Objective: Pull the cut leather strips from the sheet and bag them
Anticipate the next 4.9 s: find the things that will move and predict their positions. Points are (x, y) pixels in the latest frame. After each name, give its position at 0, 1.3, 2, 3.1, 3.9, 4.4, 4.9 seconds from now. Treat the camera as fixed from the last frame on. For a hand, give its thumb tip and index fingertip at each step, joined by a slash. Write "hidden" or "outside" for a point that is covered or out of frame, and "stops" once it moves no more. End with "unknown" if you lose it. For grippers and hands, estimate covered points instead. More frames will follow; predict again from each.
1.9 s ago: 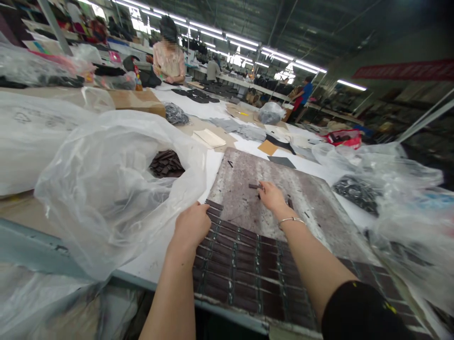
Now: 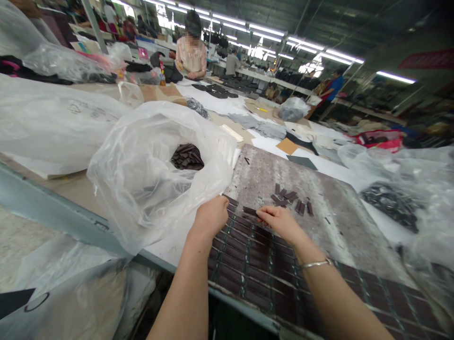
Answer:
dark brown leather strip: hidden hidden (281, 204) (280, 208) (258, 222) (261, 223) (263, 226)
left hand: (228, 203)/(231, 209) (234, 219)/(237, 221) (244, 223)/(249, 222) (247, 229)/(253, 226) (248, 229)/(253, 227) (252, 230)/(257, 225) (252, 229)/(257, 225)
right hand: (259, 212)/(258, 220) (249, 215)/(252, 219) (251, 216)/(252, 217) (282, 210)/(281, 211) (264, 223)/(266, 228) (263, 221)/(268, 225) (281, 237)/(268, 229)

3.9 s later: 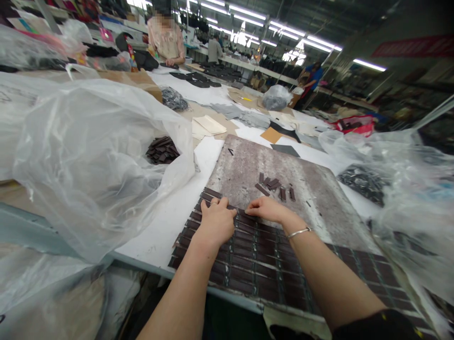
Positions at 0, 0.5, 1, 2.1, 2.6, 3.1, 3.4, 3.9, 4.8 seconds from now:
dark brown leather strip: (262, 190) (262, 190) (262, 190) (259, 190) (275, 219) (273, 218) (266, 219) (264, 219) (272, 222)
left hand: (231, 220)/(236, 217) (235, 221)/(240, 216) (235, 220)/(240, 215) (255, 226)/(253, 223) (268, 214)/(267, 227) (251, 220)/(254, 221) (250, 226)/(253, 227) (251, 227)/(253, 226) (256, 232)/(260, 221)
right hand: (247, 213)/(250, 217) (246, 210)/(252, 214) (263, 224)/(252, 218) (263, 193)/(265, 194) (279, 226)/(276, 223) (277, 218)/(275, 220) (270, 218)/(268, 220) (267, 219)/(266, 222) (284, 236)/(272, 225)

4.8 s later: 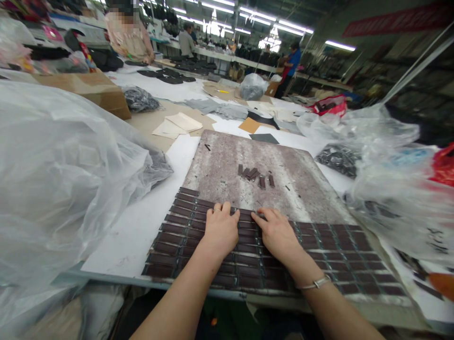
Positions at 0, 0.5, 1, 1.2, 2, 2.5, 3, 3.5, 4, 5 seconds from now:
dark brown leather strip: (262, 182) (262, 182) (261, 182) (264, 185) (262, 213) (260, 214) (256, 213) (256, 213) (256, 213) hidden
left hand: (235, 224)/(239, 213) (250, 227)/(247, 215) (251, 231)/(246, 215) (253, 233)/(251, 216) (255, 234)/(256, 219) (256, 235)/(257, 219) (256, 236)/(256, 219) (262, 245)/(257, 221) (261, 245)/(256, 221) (260, 242)/(258, 220)
right hand: (264, 224)/(252, 215) (261, 206)/(256, 204) (259, 184)/(262, 185) (267, 187)/(267, 191) (269, 212)/(268, 217) (269, 214)/(268, 216) (268, 227)/(260, 216) (265, 225)/(260, 218) (255, 227)/(259, 212) (275, 182)/(279, 179)

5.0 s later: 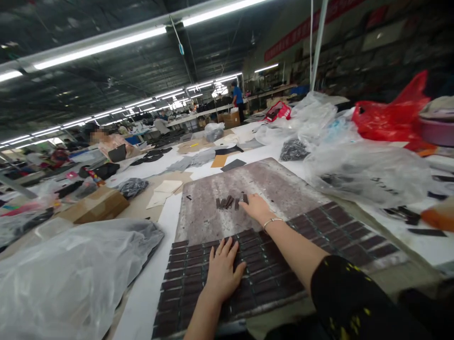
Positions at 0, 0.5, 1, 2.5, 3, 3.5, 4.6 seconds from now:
dark brown leather strip: (245, 198) (252, 202) (260, 226) hidden hidden hidden hidden
left hand: (244, 263)/(239, 243) (243, 248)/(239, 236) (250, 250)/(246, 236) (254, 253)/(248, 237) (250, 254)/(246, 236) (253, 254)/(248, 236) (241, 206)/(238, 205)
right hand: (242, 203)/(247, 197) (257, 205)/(256, 210) (264, 221)/(265, 227) unknown

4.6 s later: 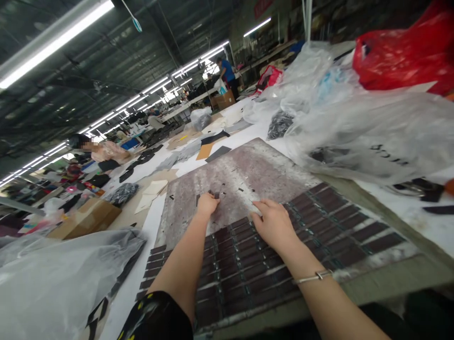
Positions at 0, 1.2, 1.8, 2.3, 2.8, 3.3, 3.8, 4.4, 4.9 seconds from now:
dark brown leather strip: (216, 196) (253, 215) (252, 216) (254, 216) (253, 217) hidden hidden hidden hidden
dark brown leather strip: hidden (209, 198) (209, 198) (209, 198) (209, 196) (231, 197) (275, 202) (272, 205) (273, 205)
left hand: (219, 201)/(216, 200) (243, 226)/(248, 221) (244, 228)/(251, 219) (245, 228)/(251, 220) (207, 199)/(207, 201) (227, 202)/(229, 205) (257, 210)/(263, 208) (259, 217)/(265, 212) (258, 218)/(268, 210)
right hand: (253, 212)/(251, 204) (260, 207)/(258, 205) (259, 209)/(257, 205) (265, 219)/(260, 220) (265, 218)/(259, 221) (263, 204)/(264, 194) (281, 195)/(280, 191) (279, 198)/(279, 196) (281, 199)/(279, 197)

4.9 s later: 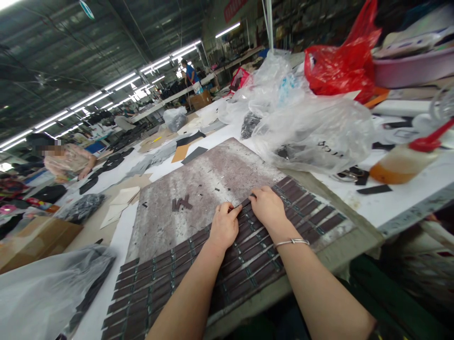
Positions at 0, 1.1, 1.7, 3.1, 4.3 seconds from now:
dark brown leather strip: (187, 205) (189, 204) (187, 196) (261, 189) (265, 193)
left hand: (233, 216)/(242, 207) (187, 209)/(194, 199) (186, 202)/(188, 201) (249, 208)/(255, 197) (251, 208)/(258, 195)
right hand: (253, 196)/(252, 194) (253, 205)/(249, 202) (251, 201)/(249, 196) (266, 186)/(265, 180) (269, 195)/(265, 194)

